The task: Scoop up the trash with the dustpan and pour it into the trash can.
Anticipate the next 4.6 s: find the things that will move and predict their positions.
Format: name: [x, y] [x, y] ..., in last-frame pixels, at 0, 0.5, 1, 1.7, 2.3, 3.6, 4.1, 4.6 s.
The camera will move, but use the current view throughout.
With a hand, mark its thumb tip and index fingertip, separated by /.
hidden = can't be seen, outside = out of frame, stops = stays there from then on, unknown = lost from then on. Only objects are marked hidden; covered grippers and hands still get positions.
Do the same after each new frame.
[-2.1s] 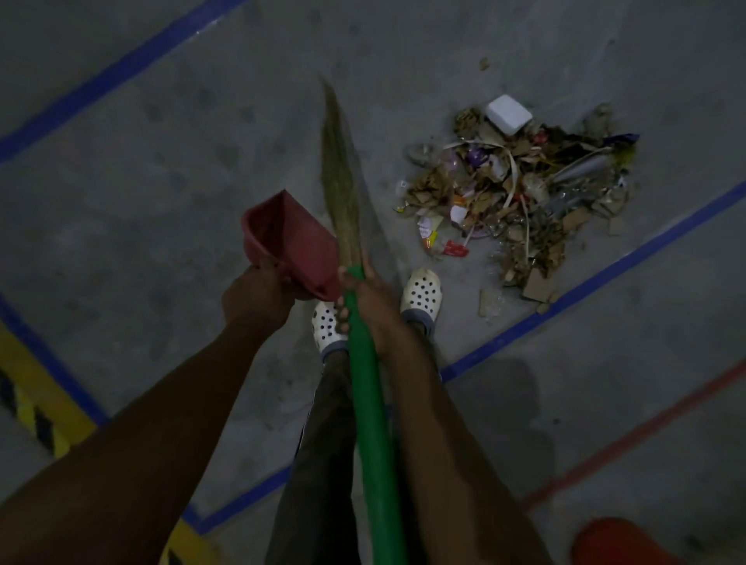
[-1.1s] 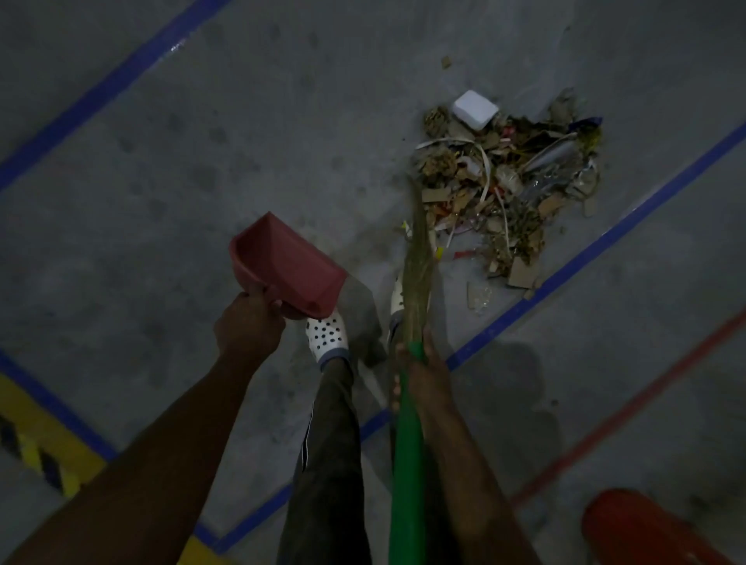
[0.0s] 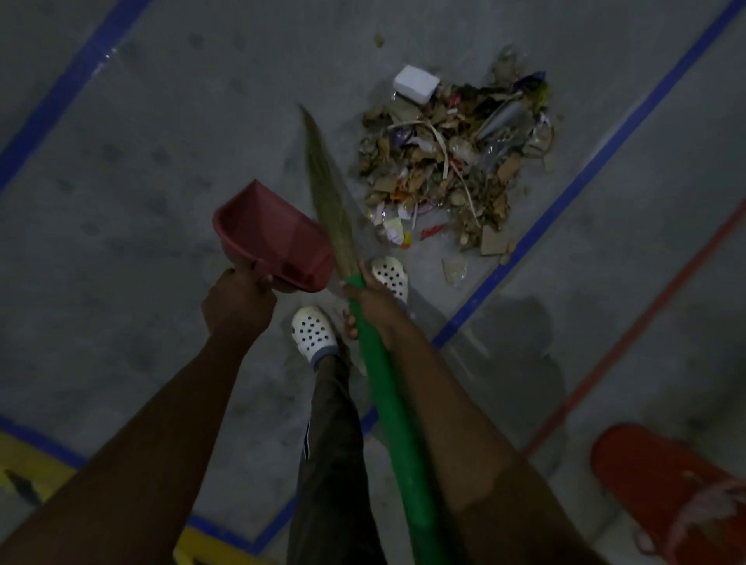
red plastic dustpan: [272, 239] [272, 286] [285, 321] [399, 210] [347, 125] [361, 124] [370, 130] [373, 127]
grass broom with green handle: [354, 283] [370, 356] [429, 355] [501, 320] [412, 288] [313, 221] [332, 164] [359, 185]
pile of cardboard and plastic trash: [452, 161] [452, 161] [477, 167] [520, 147] [528, 100] [447, 139] [452, 136] [467, 115]
left hand: [263, 285]/[245, 268] [262, 329]/[245, 313] [261, 361]/[242, 346] [365, 218]/[358, 194] [312, 118]/[305, 112] [332, 113]/[337, 103] [342, 122]/[350, 111] [336, 109]/[340, 100]
right hand: [353, 292]/[371, 258] [357, 363]/[361, 343] [415, 363]/[439, 320] [493, 317]/[507, 310] [401, 279]/[422, 286] [294, 210]/[326, 224] [315, 158]/[349, 167] [347, 177]/[389, 185]

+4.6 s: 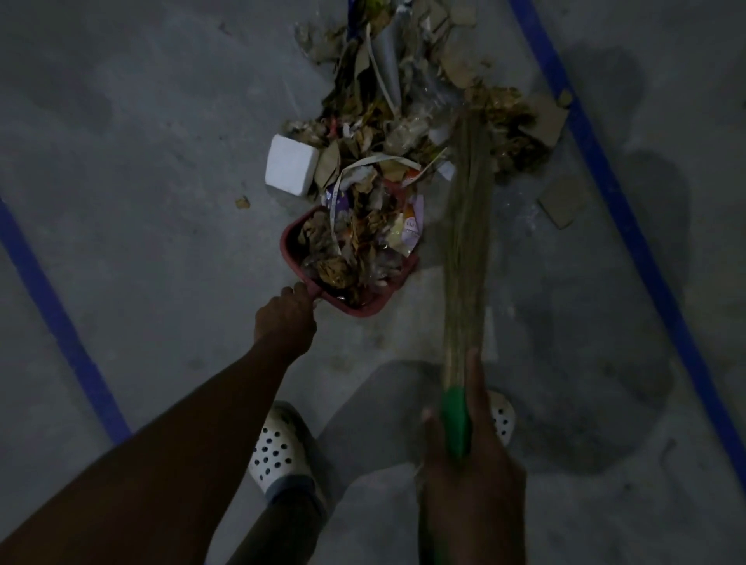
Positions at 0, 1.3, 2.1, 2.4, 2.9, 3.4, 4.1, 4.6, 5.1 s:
red plastic dustpan: [344, 262] [337, 250] [439, 254] hidden hidden hidden hidden hidden hidden
grass broom with green handle: [458, 367] [388, 317] outside hidden hidden hidden hidden hidden hidden
pile of cardboard and plastic trash: [402, 134] [391, 142] [370, 66] stops
left hand: [308, 305]/[297, 294] [315, 291]/[303, 285] [375, 409]/[358, 388] unknown
right hand: [435, 377]/[477, 318] [379, 340]/[396, 286] outside unknown

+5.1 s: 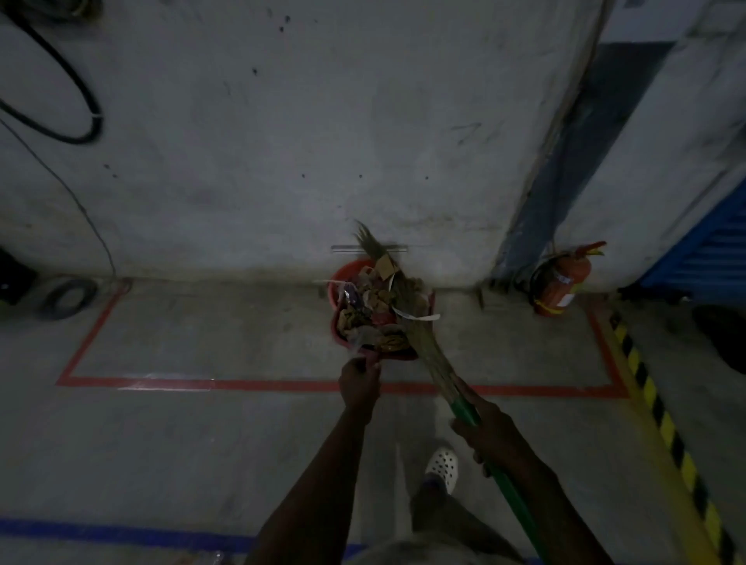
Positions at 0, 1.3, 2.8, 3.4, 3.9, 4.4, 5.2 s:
red plastic dustpan: [377, 326] [348, 265] [359, 269] [359, 285] [358, 270] [350, 261] [354, 277]
grass broom with green handle: [459, 405] [394, 288] [410, 279] [397, 302] [399, 291] [394, 279] [420, 277]
left hand: [379, 361]/[380, 374] [347, 280]/[344, 290] [356, 275]/[354, 281] [361, 291]/[357, 293] [356, 276]/[354, 281] [351, 264]/[343, 263] [352, 282]/[349, 293]
right hand: [454, 425]/[458, 381] [388, 293]/[391, 276] [406, 285]/[410, 270] [393, 307]/[397, 297] [395, 294]/[402, 286] [387, 282]/[395, 275] [421, 283]/[417, 278]

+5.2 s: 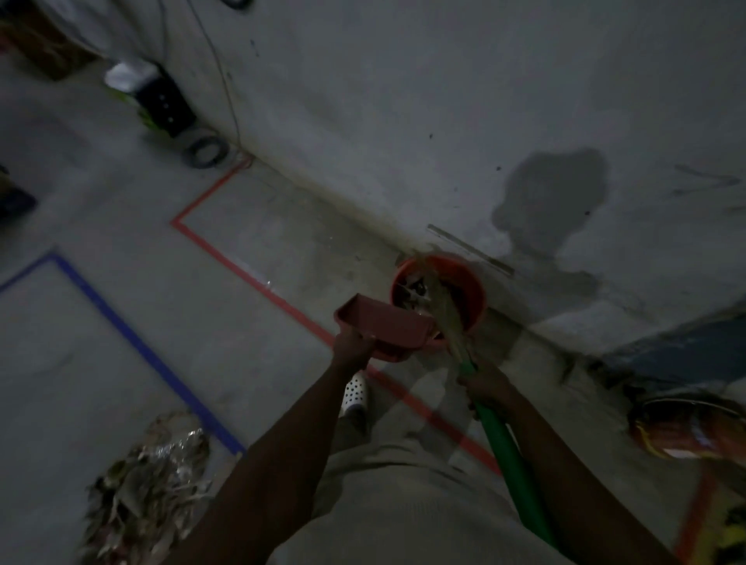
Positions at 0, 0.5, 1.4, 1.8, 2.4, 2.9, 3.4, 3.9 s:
red plastic dustpan: [384, 325] [343, 396] [300, 389] [308, 401] [301, 369] [289, 377] [244, 436] [212, 517]
grass broom with green handle: [467, 368] [475, 383] [389, 395] [357, 418] [362, 364] [363, 357] [290, 416] [257, 457]
white plastic strap: hidden hidden [320, 348] [315, 341] [262, 367] [262, 367] [262, 367] [201, 429]
left hand: [375, 334]/[369, 339] [337, 409]/[333, 420] [295, 407]/[294, 418] [306, 417]/[305, 431] [298, 385]/[297, 398] [286, 395]/[285, 407] [245, 455]/[249, 465] [222, 545]/[223, 551]
right hand: [460, 381]/[467, 363] [466, 398]/[470, 390] [382, 400]/[389, 379] [353, 424]/[356, 405] [355, 358]/[356, 356] [354, 364]/[362, 347] [289, 427]/[286, 404] [259, 469]/[251, 446]

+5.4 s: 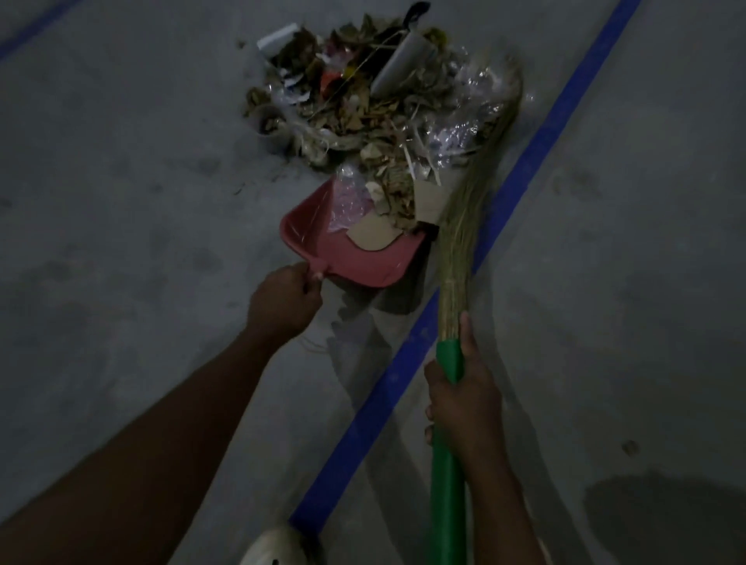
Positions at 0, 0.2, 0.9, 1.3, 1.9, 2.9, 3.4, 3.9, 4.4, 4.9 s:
red plastic dustpan: [350, 239] [360, 217] [368, 208] [370, 205] [368, 215] [348, 227] [256, 194] [245, 238] [292, 208] [297, 211]
grass broom with green handle: [449, 344] [427, 315] [487, 252] [460, 212] [407, 254] [420, 266] [429, 254] [385, 300] [373, 348] [347, 273]
pile of cardboard and plastic trash: [379, 117] [380, 113] [355, 121] [369, 115] [371, 138] [351, 155] [355, 160] [357, 144] [358, 143] [370, 121]
left hand: [316, 272]/[310, 284] [323, 237]/[315, 252] [318, 221]/[313, 216] [321, 222]/[316, 213] [315, 225]/[311, 214] [297, 244]/[289, 240] [165, 224]/[168, 201] [158, 262]/[163, 243] [218, 234]/[216, 216] [222, 233]/[221, 215]
right hand: [430, 359]/[471, 307] [408, 329]/[447, 284] [465, 267]/[521, 217] [451, 236]/[470, 206] [407, 282]/[413, 243] [406, 301]/[440, 248] [414, 293]/[448, 240] [374, 334]/[398, 286] [360, 386]/[390, 327] [341, 312]/[356, 255]

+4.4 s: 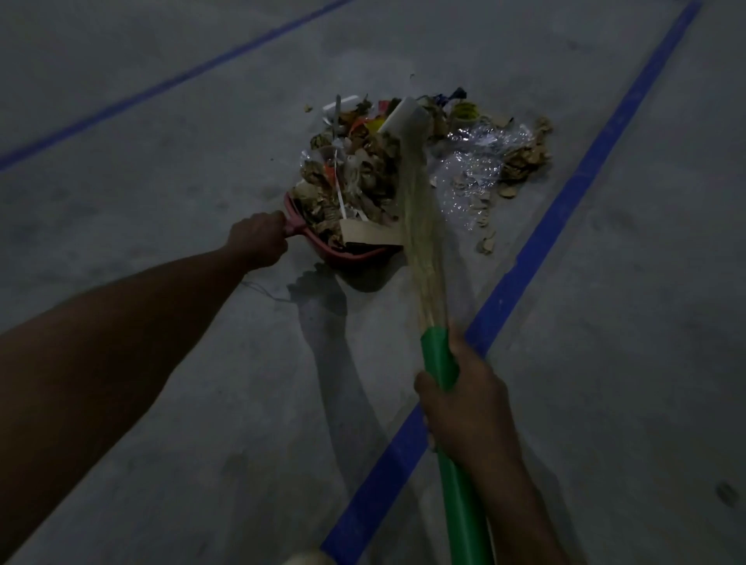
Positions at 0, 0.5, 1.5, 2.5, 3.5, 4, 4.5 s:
red plastic dustpan: [346, 224] [350, 228] [346, 224] [372, 198] outside hidden hidden
grass broom with green handle: [435, 332] [402, 270] [439, 252] [508, 303] outside hidden hidden
pile of cardboard and plastic trash: [420, 157] [420, 160] [424, 154] [458, 139] stops
left hand: [276, 240]/[276, 226] [279, 241]/[280, 225] [284, 234]/[281, 219] [302, 219]/[301, 204] outside unknown
right hand: [421, 371]/[453, 313] [396, 308]/[411, 256] [449, 285]/[432, 232] [527, 342]/[500, 269] outside unknown

